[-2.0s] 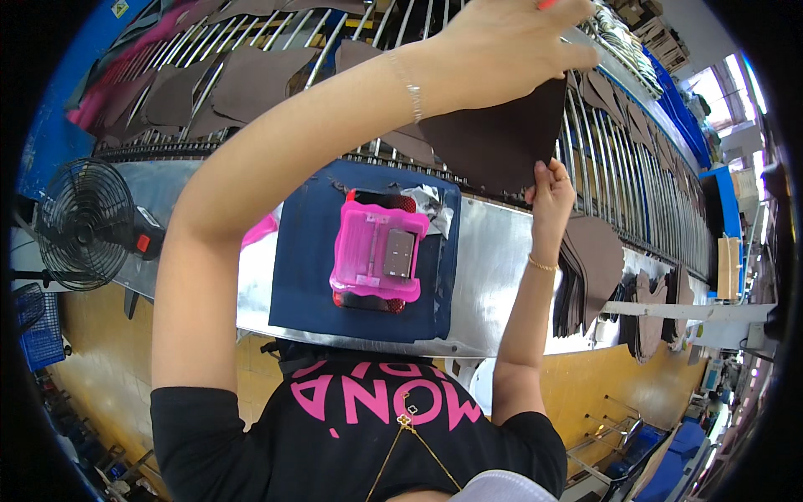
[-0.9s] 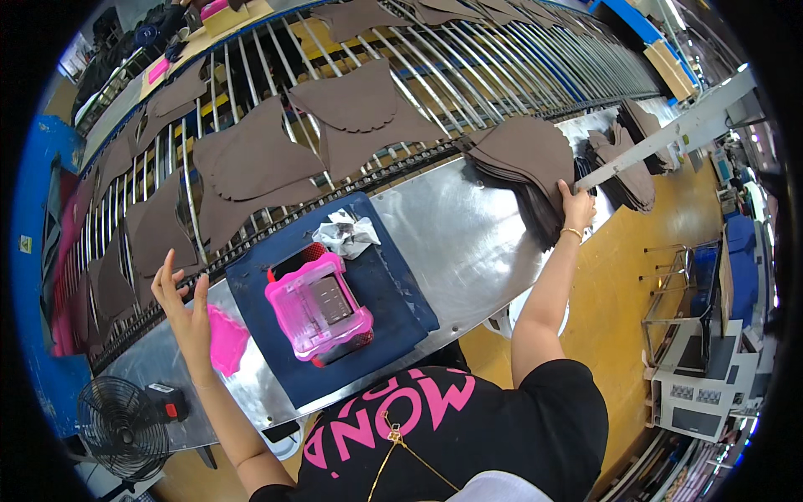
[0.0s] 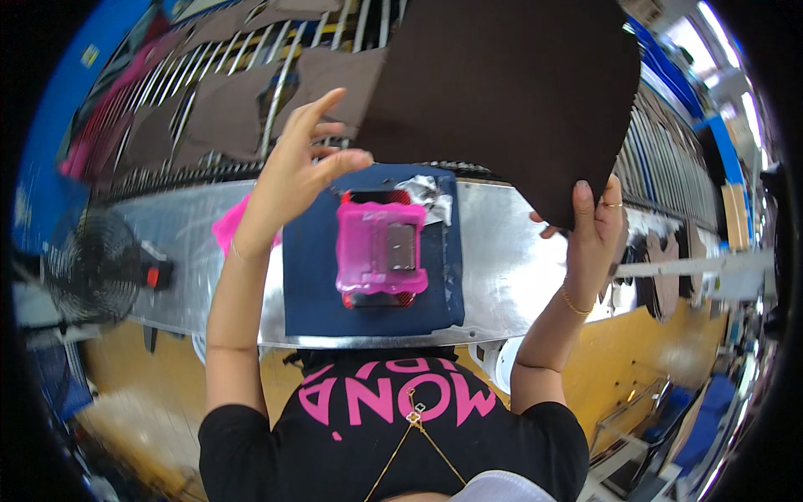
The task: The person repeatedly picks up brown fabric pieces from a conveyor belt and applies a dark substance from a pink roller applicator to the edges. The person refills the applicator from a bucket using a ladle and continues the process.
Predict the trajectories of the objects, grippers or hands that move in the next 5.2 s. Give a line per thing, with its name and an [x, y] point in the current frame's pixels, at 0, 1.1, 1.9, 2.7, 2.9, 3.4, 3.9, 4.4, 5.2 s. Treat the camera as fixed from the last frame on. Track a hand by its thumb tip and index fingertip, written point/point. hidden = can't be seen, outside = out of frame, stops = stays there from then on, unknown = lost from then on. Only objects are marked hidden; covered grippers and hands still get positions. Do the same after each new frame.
pink roller applicator: [380, 248] [380, 248] [380, 248] [380, 248] [380, 248] [380, 248] [383, 250] [392, 250] [509, 249]
brown fabric piece: [508, 94] [493, 247] [490, 148] [493, 107] [475, 109] stops
left hand: [356, 145]/[344, 110] [367, 222]/[368, 213] [529, 89]/[529, 89] [349, 251]/[345, 209] [352, 246]/[348, 208] [328, 218]/[351, 210] [298, 207]/[354, 203] [333, 197]/[385, 174] [420, 223]/[491, 231]
right hand: [583, 182]/[576, 165] [531, 272]/[532, 262] [505, 162]/[525, 136] [490, 131]/[485, 131] [496, 133]/[485, 143] [408, 321]/[446, 221] [400, 296]/[420, 205] [405, 304]/[433, 206] [454, 284]/[573, 288]

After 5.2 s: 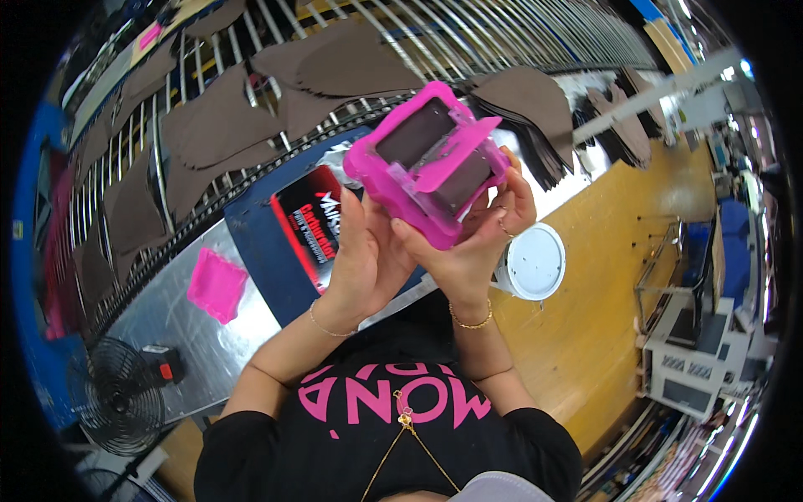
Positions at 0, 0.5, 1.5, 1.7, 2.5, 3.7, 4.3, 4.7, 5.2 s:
pink roller applicator: [427, 163] [539, 236] [519, 272] [517, 271] [510, 282] [506, 284] [504, 281] stops
white bucket lid: [536, 261] [536, 261] [557, 254] [573, 251] [585, 247] stops
metal ladle: hidden [542, 306] [542, 306] [540, 305] [533, 304] [508, 270] [510, 274] [509, 275] [515, 284]
left hand: [327, 187]/[404, 157] [512, 212]/[529, 212] [511, 244]/[510, 260] [510, 245]/[508, 260] [503, 257]/[502, 273] [498, 261]/[498, 273] [497, 258]/[497, 266] [495, 259]/[496, 265] [496, 252]/[498, 259]
right hand: [395, 224]/[512, 166] [548, 314]/[592, 282] [519, 291]/[519, 286] [530, 285]/[532, 281] [524, 306]/[523, 313] [506, 284]/[501, 283] [509, 296]/[504, 294] [506, 295]/[501, 293] [513, 304]/[507, 302]

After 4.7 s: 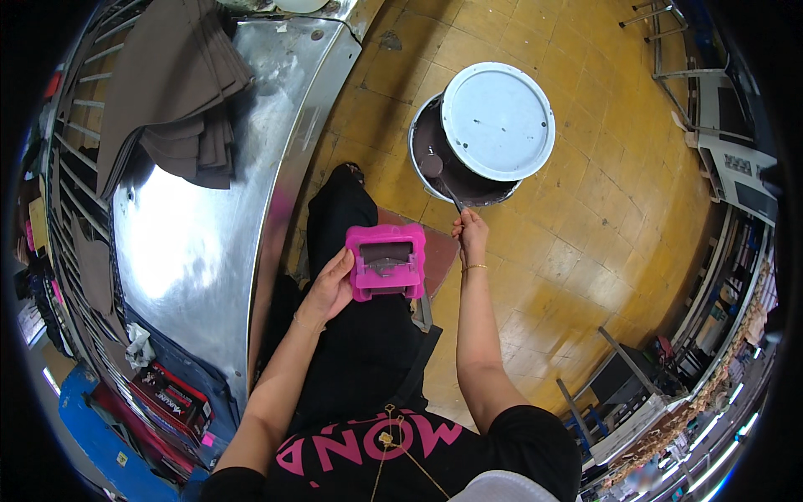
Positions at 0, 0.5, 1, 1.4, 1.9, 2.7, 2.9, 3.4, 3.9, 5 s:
pink roller applicator: [385, 262] [391, 249] [405, 246] [405, 240] [423, 221] [480, 190] [481, 191] [483, 192] [475, 191] [465, 191]
metal ladle: [447, 188] [460, 197] [475, 224] [471, 239] [511, 227] [554, 208] [562, 208] [574, 216] [543, 208] [550, 200]
left hand: [349, 251]/[373, 239] [353, 230]/[376, 222] [369, 227]/[390, 219] [372, 220]/[394, 215] [391, 196]/[411, 193] [448, 147]/[479, 159] [449, 148]/[480, 158] [446, 146]/[480, 156] [436, 143]/[471, 154] [429, 147]/[464, 154]
right hand: [465, 209]/[458, 208] [479, 220]/[471, 219] [488, 254]/[481, 254] [484, 268]/[477, 267] [533, 273]/[524, 271] [576, 307]/[570, 284] [580, 314]/[576, 291] [578, 328]/[584, 309] [560, 294]/[564, 280] [568, 291]/[570, 273]

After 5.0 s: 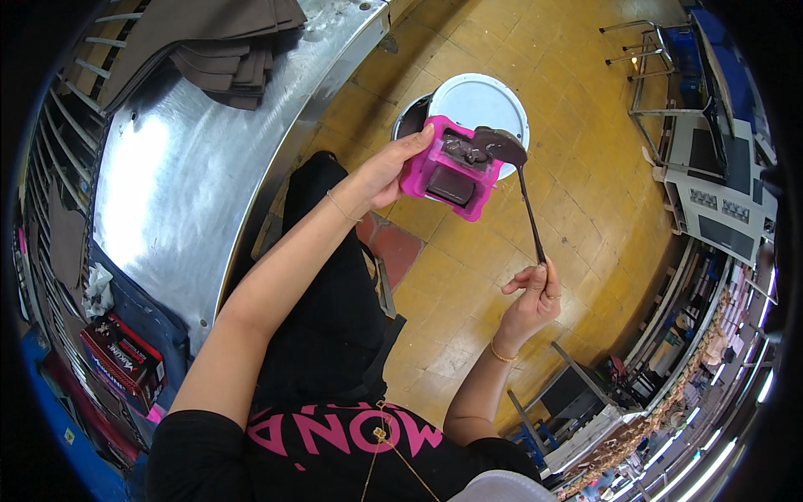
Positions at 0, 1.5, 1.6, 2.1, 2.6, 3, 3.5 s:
pink roller applicator: [452, 168] [370, 223] [370, 223] [372, 228] [375, 224] [394, 199] [433, 188]
metal ladle: [523, 191] [441, 195] [443, 203] [451, 221] [447, 238] [491, 218] [499, 207]
left hand: [428, 123]/[453, 138] [334, 194]/[361, 199] [334, 195]/[361, 198] [336, 200]/[361, 203] [342, 196]/[366, 198] [366, 170]/[386, 173] [411, 151]/[433, 160]
right hand: [539, 267]/[540, 253] [454, 219]/[449, 216] [458, 226]/[452, 223] [463, 249]/[456, 248] [462, 266]/[455, 267] [513, 260]/[505, 257] [535, 266]/[525, 253]

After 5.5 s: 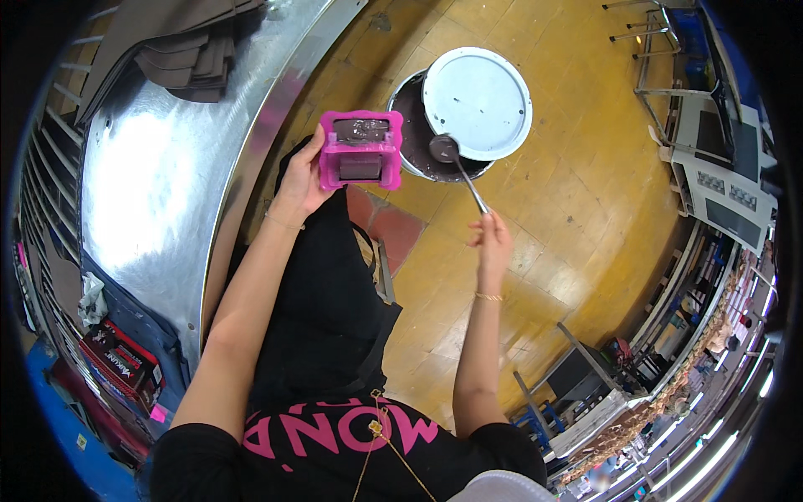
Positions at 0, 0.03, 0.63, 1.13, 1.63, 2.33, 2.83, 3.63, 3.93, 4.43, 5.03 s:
pink roller applicator: [360, 151] [359, 151] [357, 161] [364, 167] [367, 170] [367, 179] [367, 185] [340, 198] [336, 203] [341, 204] [344, 207]
metal ladle: [465, 176] [458, 175] [456, 173] [464, 181] [480, 192] [441, 200] [445, 205] [438, 174] [440, 174] [466, 170] [486, 183]
left hand: [320, 126]/[351, 128] [318, 127]/[349, 129] [314, 135]/[344, 137] [322, 141]/[352, 141] [326, 143]/[354, 145] unknown
right hand: [488, 214]/[483, 209] [480, 211]/[476, 205] [462, 200]/[463, 191] [474, 211]/[476, 201] [484, 226]/[486, 220] [457, 219]/[451, 218] [464, 229]/[457, 227] [449, 194]/[450, 186] [451, 193]/[452, 186] [481, 184]/[474, 184] [453, 146]/[461, 135]

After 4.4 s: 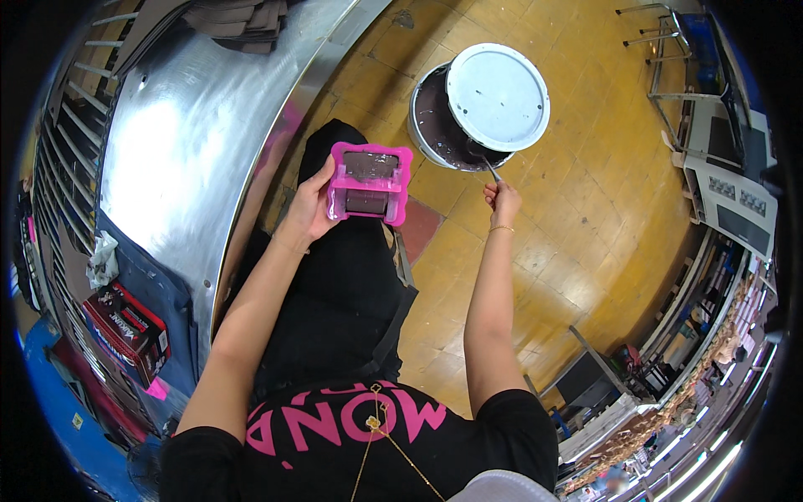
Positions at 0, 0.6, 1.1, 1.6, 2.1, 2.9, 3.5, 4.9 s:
pink roller applicator: [369, 183] [371, 186] [368, 182] [366, 195] [334, 278] [183, 413] [109, 380] [123, 340]
white bucket lid: [498, 98] [498, 96] [494, 102] [471, 112] [437, 128] stops
metal ladle: [488, 166] [507, 178] [507, 178] [507, 178] hidden hidden hidden hidden
left hand: [329, 156]/[358, 157] [331, 159]/[358, 159] [324, 159]/[353, 158] [315, 172]/[351, 167] [264, 263]/[311, 233] [148, 397]/[159, 372] [123, 401]/[113, 370] [118, 385]/[116, 348]
right hand: [501, 181]/[495, 180] [476, 141]/[484, 131] [475, 145]/[474, 141] [444, 160]/[452, 143] [353, 281]/[419, 121] [155, 451]/[81, 326] [158, 396]/[69, 375] outside

